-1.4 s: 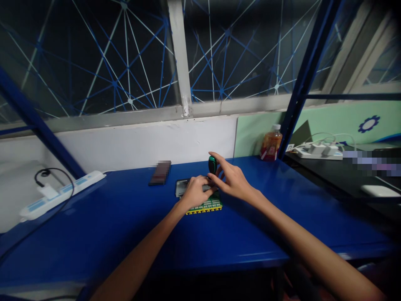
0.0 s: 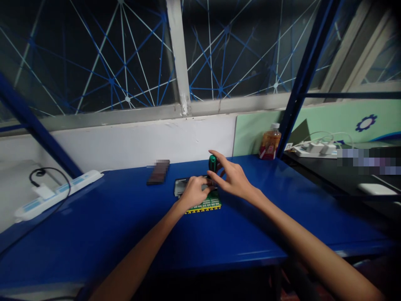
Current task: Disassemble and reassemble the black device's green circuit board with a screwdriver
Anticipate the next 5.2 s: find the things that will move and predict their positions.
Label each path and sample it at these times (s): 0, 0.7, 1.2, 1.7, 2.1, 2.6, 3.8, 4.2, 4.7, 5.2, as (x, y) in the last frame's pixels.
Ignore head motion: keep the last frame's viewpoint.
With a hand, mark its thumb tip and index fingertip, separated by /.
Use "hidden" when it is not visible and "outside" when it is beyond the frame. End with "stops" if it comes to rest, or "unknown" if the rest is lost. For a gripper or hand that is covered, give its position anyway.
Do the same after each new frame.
green and black screwdriver: (212, 167) (213, 168) (213, 169) (211, 170) (211, 169) (212, 167) (221, 164) (224, 159) (224, 157) (225, 156)
right hand: (213, 173)/(210, 151) (214, 173)/(209, 153) (212, 175)/(209, 154) (212, 177)/(207, 154) (211, 176)/(208, 153) (213, 175)/(209, 153) (221, 170)/(218, 151) (223, 164)/(223, 144) (223, 160)/(226, 140) (223, 159)/(227, 139)

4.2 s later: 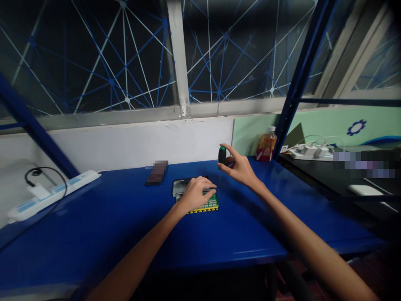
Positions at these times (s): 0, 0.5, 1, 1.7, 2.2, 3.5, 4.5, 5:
green and black screwdriver: (222, 160) (222, 158) (223, 157) (224, 157) (224, 156) (185, 169) (183, 170) (182, 171)
left hand: (216, 191)/(218, 189) (214, 189)/(215, 189) (215, 187)/(215, 188) (214, 187)/(215, 187) (214, 185)/(216, 186) (188, 191)/(190, 192) stops
right hand: (221, 164)/(221, 146) (221, 161)/(224, 142) (221, 160)/(225, 141) (222, 160)/(227, 139) (221, 160)/(227, 139) (186, 177)/(182, 154) stops

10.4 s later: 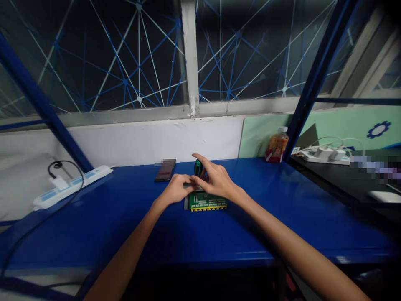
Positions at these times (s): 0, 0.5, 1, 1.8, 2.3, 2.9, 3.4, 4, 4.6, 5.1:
green and black screwdriver: (197, 171) (197, 171) (198, 170) (197, 170) (197, 169) (196, 168) (195, 170) (199, 169) (204, 167) (232, 162)
right hand: (197, 178)/(193, 155) (199, 177)/(194, 155) (197, 177)/(194, 155) (195, 178)/(190, 157) (195, 180)/(190, 157) (196, 179)/(192, 153) (197, 179)/(190, 154) (195, 180)/(190, 156) (196, 179)/(194, 154) (224, 163)/(224, 153)

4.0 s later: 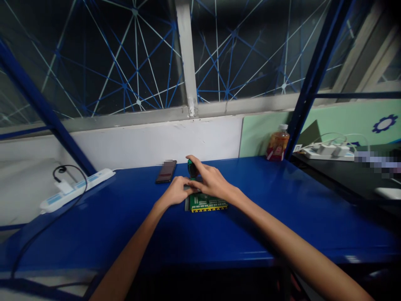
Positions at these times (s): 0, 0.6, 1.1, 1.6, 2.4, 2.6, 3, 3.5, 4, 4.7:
green and black screwdriver: (192, 171) (199, 169) (227, 163) (235, 180) (234, 176) stops
black device with green circuit board: (207, 201) (207, 201) (207, 201) (207, 201) (207, 201) (207, 201) (208, 199) (209, 200) (206, 193) (200, 185)
left hand: (197, 189)/(197, 192) (199, 189)/(201, 190) (198, 192)/(201, 192) (199, 191)/(200, 192) (199, 189)/(199, 193) (199, 189)/(199, 193) (200, 188)/(202, 193) (200, 190)/(204, 189) (192, 190)/(195, 182) (190, 186)/(191, 181)
right hand: (194, 181)/(189, 157) (195, 180)/(192, 155) (223, 163)/(223, 153) (231, 180)/(228, 166) (231, 177)/(232, 165) (233, 174)/(234, 165) (219, 195)/(219, 188) (218, 190)/(222, 192) (218, 184)/(220, 183) (216, 183)/(216, 178)

